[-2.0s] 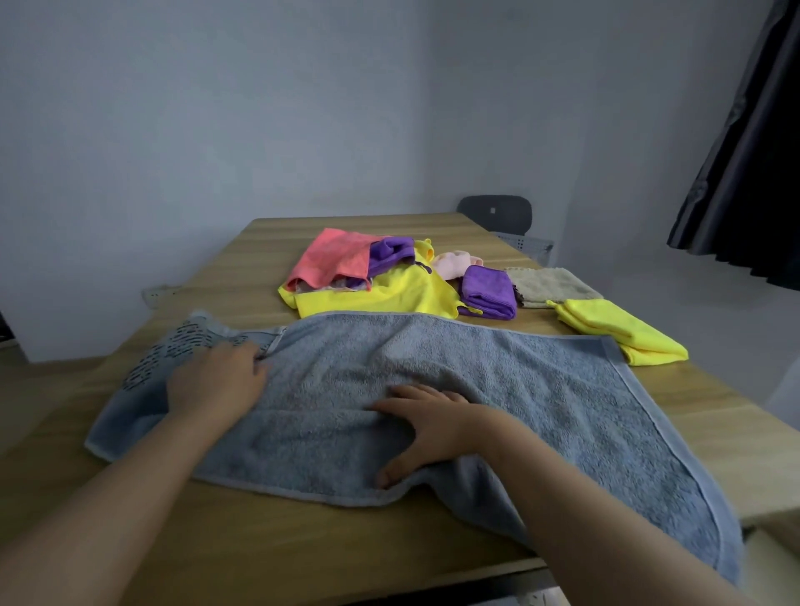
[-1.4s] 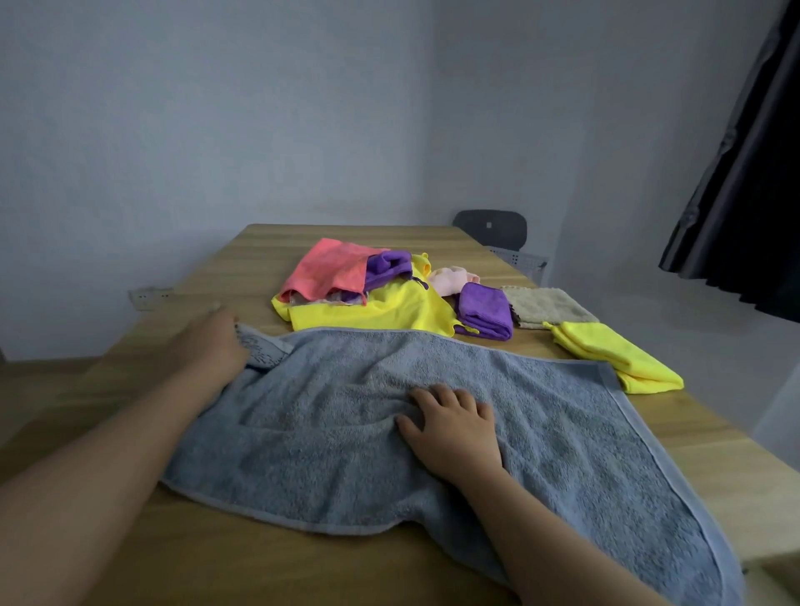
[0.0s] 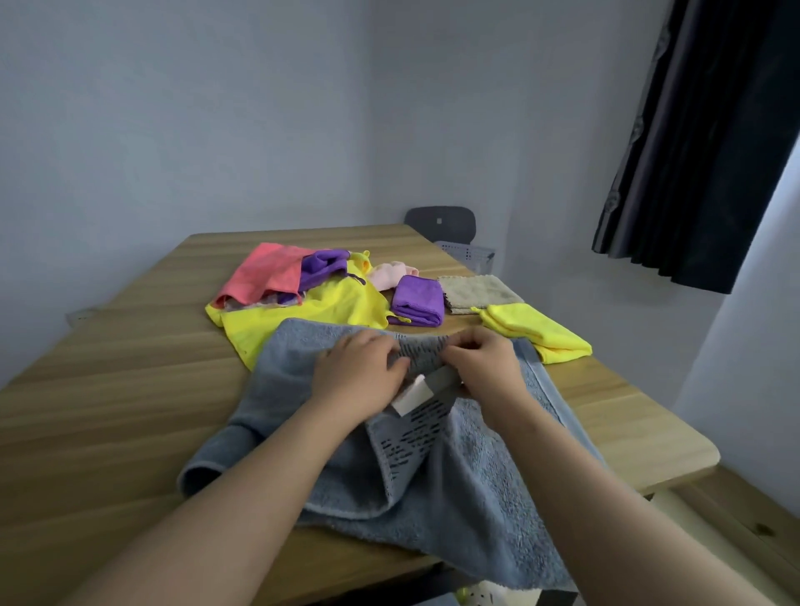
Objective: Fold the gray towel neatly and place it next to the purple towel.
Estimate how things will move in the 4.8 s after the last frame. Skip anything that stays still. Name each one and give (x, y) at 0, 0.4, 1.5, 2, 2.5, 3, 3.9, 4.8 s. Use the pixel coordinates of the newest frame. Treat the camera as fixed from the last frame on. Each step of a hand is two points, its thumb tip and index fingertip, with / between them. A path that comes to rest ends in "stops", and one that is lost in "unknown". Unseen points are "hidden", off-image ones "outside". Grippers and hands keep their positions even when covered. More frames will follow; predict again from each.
gray towel with striped border: (394, 447) (435, 445) (328, 416) (319, 423) (313, 417) (314, 418) (317, 420) (375, 404)
left hand: (404, 351)/(395, 345) (480, 386)/(474, 367) (432, 385)/(410, 399) (419, 384)/(413, 370) (415, 385)/(412, 377) (430, 413)/(427, 413) (433, 394)/(428, 383) (487, 426)/(471, 390)
right hand: (443, 355)/(440, 351) (569, 374)/(567, 362) (479, 375)/(474, 359) (483, 342)/(474, 333) (479, 357)/(469, 344) (473, 375)/(473, 364) (476, 355)/(469, 340) (516, 396)/(511, 374)

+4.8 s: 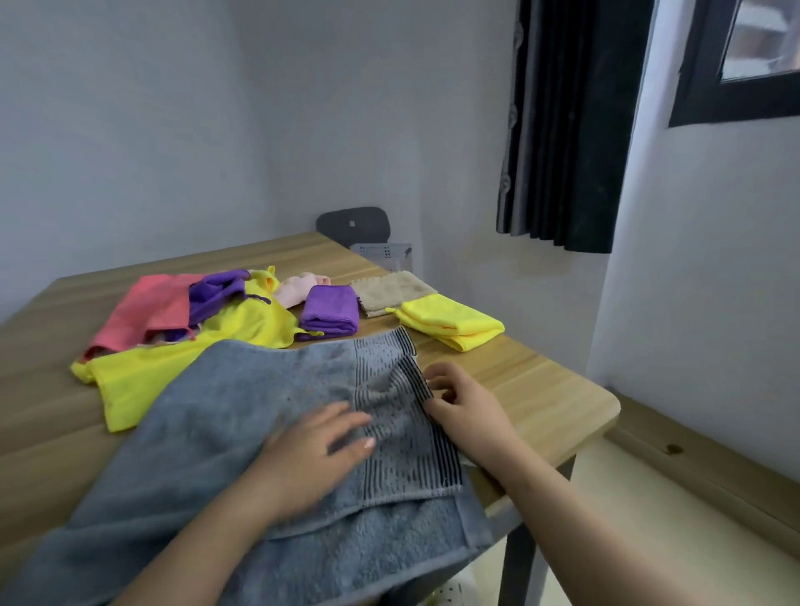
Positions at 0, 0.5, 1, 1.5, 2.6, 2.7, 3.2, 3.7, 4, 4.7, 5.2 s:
gray towel with striped border: (269, 450) (242, 460) (269, 445) (259, 456) (301, 460) (293, 462) (301, 452) (318, 447) (319, 455) (338, 443) (345, 431)
left hand: (385, 446)/(378, 405) (384, 469)/(378, 452) (335, 490)/(371, 455) (371, 539)/(397, 518) (199, 595)/(247, 469) (222, 587)/(244, 505) (174, 455)/(168, 424) (166, 447)/(160, 409) (156, 437)/(153, 398) (121, 472)/(159, 436) (186, 383)/(190, 357)
right hand: (424, 400)/(415, 378) (427, 475)/(407, 453) (451, 503)/(419, 486) (455, 497)/(431, 477) (317, 468)/(313, 428) (314, 465)/(311, 426) outside/(129, 594) (188, 562)/(197, 528) (147, 588)/(161, 548) (193, 589)/(208, 579) (326, 507)/(303, 524)

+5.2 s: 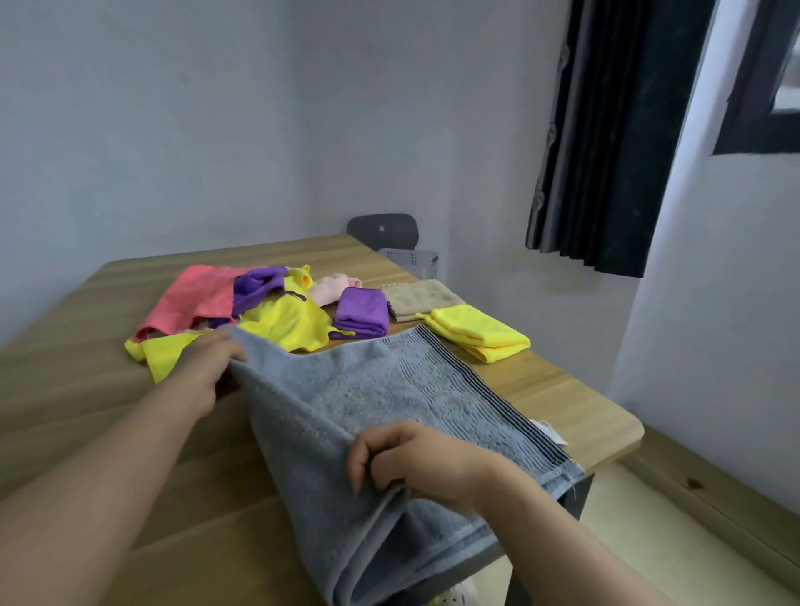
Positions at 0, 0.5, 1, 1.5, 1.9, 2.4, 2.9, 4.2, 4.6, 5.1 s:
gray towel with striped border: (388, 419) (436, 420) (455, 425) (389, 441) (383, 444) (403, 432) (422, 426) (377, 451) (366, 439) (362, 437)
left hand: (244, 361)/(250, 338) (409, 313)/(392, 285) (440, 343)/(443, 317) (368, 359)/(376, 352) (366, 351)/(377, 346) (373, 297)/(377, 301) (397, 322)/(407, 322) (374, 449)/(362, 395) (323, 399)/(298, 398) (308, 410)/(293, 367)
right hand: (375, 482)/(356, 493) (517, 425)/(538, 434) (541, 414)/(542, 418) (474, 454)/(454, 418) (469, 455)/(467, 425) (486, 422)/(491, 402) (511, 412)/(511, 408) (382, 455)/(387, 417) (394, 402)/(421, 390) (398, 393)/(421, 361)

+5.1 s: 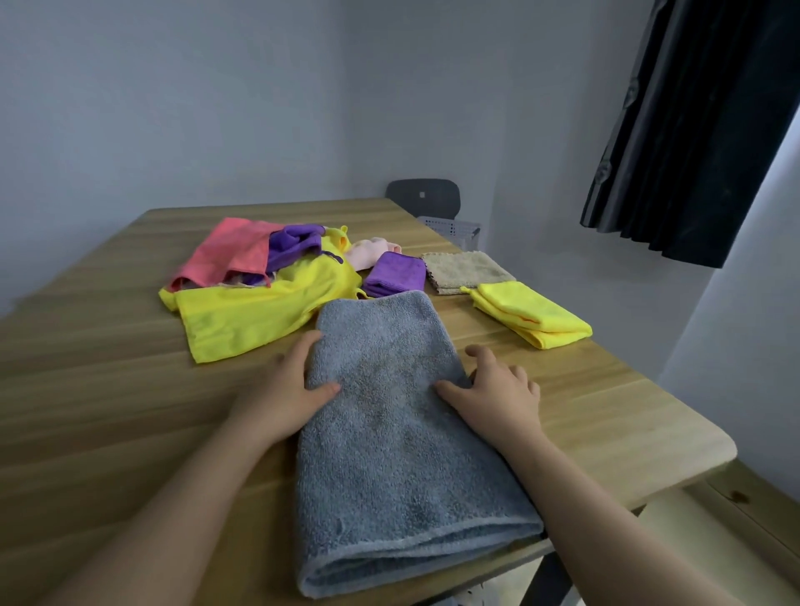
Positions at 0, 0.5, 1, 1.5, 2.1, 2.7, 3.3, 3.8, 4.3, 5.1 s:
gray towel with striped border: (394, 419) (410, 450) (414, 474) (407, 451) (388, 360) (391, 352) (388, 367) (387, 363) (376, 354) (451, 341)
left hand: (338, 384)/(323, 336) (359, 509)/(383, 429) outside/(376, 516) (347, 556)/(373, 530) (328, 298)/(334, 315) (329, 312)/(335, 298) (369, 331)/(366, 302) (347, 334)/(335, 313) (323, 307)/(327, 287) (442, 330)/(433, 310)
right hand: (437, 375)/(464, 342) (460, 478)/(436, 433) outside/(486, 502) (501, 521)/(472, 491) (446, 313)/(441, 311) (457, 319)/(464, 311) (409, 311)/(403, 288) (431, 333)/(433, 308) (430, 306)/(432, 272) (529, 321)/(524, 344)

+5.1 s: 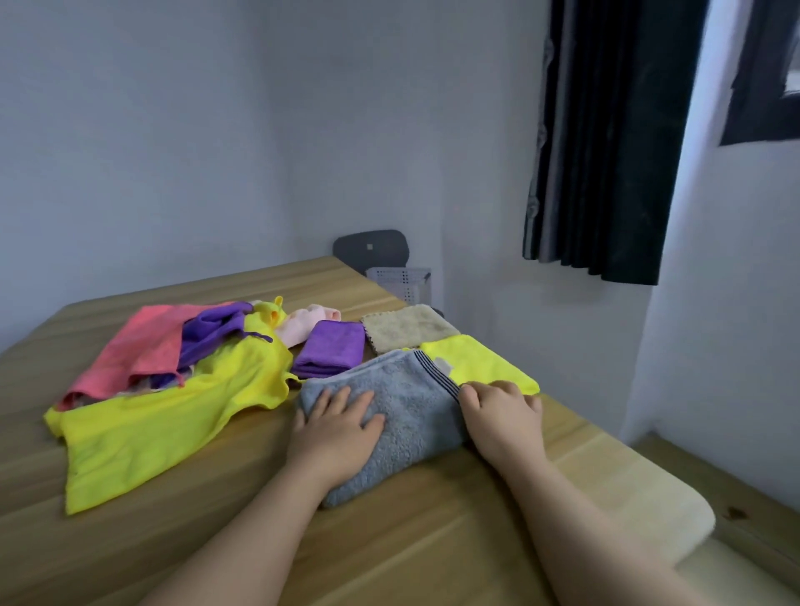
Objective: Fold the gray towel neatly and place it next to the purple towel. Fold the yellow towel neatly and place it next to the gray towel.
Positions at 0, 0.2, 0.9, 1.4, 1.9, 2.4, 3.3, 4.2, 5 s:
gray towel with striped border: (394, 419) (400, 416) (398, 414) (393, 412) (355, 419) stops
large yellow towel: (175, 412) (175, 412) (175, 412) (175, 412) (175, 412) (188, 417) (179, 349) (266, 395) (283, 416)
coral pink towel: (132, 347) (132, 347) (132, 347) (132, 347) (132, 347) (132, 347) (68, 351) (159, 369) (92, 401)
crumpled purple towel: (210, 330) (210, 330) (210, 330) (210, 330) (210, 330) (210, 330) (201, 310) (221, 342) (202, 360)
left hand: (380, 408)/(372, 383) (372, 377)/(364, 361) (388, 357)/(358, 328) (380, 361)/(364, 337) (232, 461)/(212, 413) (206, 506)/(196, 460) (81, 347)/(79, 344) (139, 362)/(146, 327) (171, 405)/(167, 384)
right hand: (472, 385)/(470, 414) (475, 374)/(455, 382) (464, 371)/(456, 373) (455, 383)/(455, 375) (328, 487)/(331, 465) (234, 509)/(245, 491) (237, 485)/(235, 428) (273, 372)/(258, 373) (302, 363)/(254, 359)

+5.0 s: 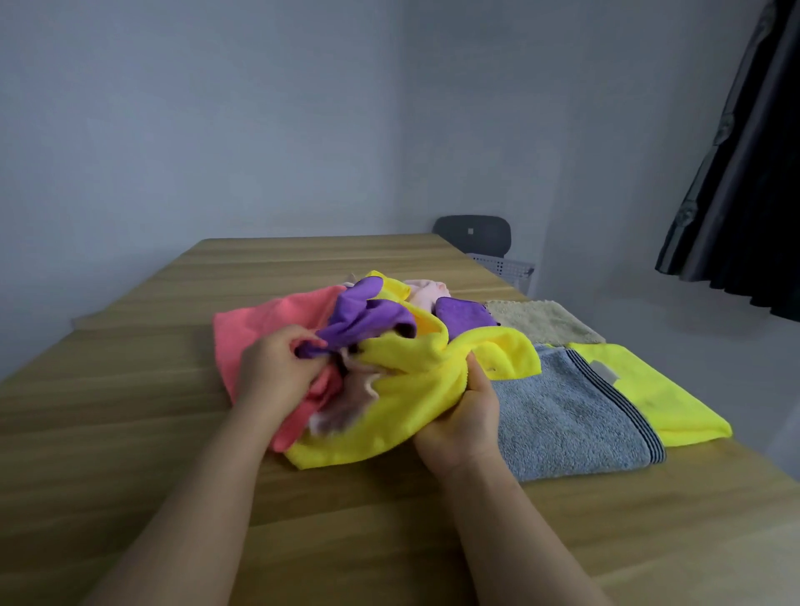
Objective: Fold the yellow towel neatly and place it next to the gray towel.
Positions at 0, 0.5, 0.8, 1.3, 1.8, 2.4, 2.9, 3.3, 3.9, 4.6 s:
large yellow towel: (412, 390) (467, 384) (477, 382) (458, 385) (452, 392) (438, 388) (493, 400) (411, 400) (400, 404) (407, 461)
coral pink towel: (262, 335) (257, 353) (238, 351) (229, 354) (229, 354) (229, 354) (229, 354) (221, 365) (243, 324) (224, 349)
crumpled purple towel: (362, 317) (361, 313) (340, 300) (344, 302) (344, 302) (344, 302) (344, 302) (302, 320) (304, 293) (292, 299)
pale pink patterned cloth: (348, 397) (348, 397) (348, 397) (364, 370) (373, 387) (329, 373) (333, 383) (336, 354) (351, 328) (328, 350)
left hand: (320, 354)/(317, 333) (374, 402)/(351, 341) (327, 373)/(312, 313) (280, 327)/(282, 334) (357, 353)/(371, 352) (294, 316)/(306, 315) (267, 344)/(270, 335) (347, 398)/(320, 343) (347, 341)/(324, 304) (375, 500)/(370, 494)
right hand: (459, 341)/(416, 327) (531, 356)/(481, 309) (537, 336)/(490, 304) (529, 342)/(495, 322) (515, 325)/(473, 319) (513, 336)/(477, 323) (573, 332)/(552, 319) (374, 390)/(368, 371) (403, 363)/(392, 356) (438, 414)/(413, 401)

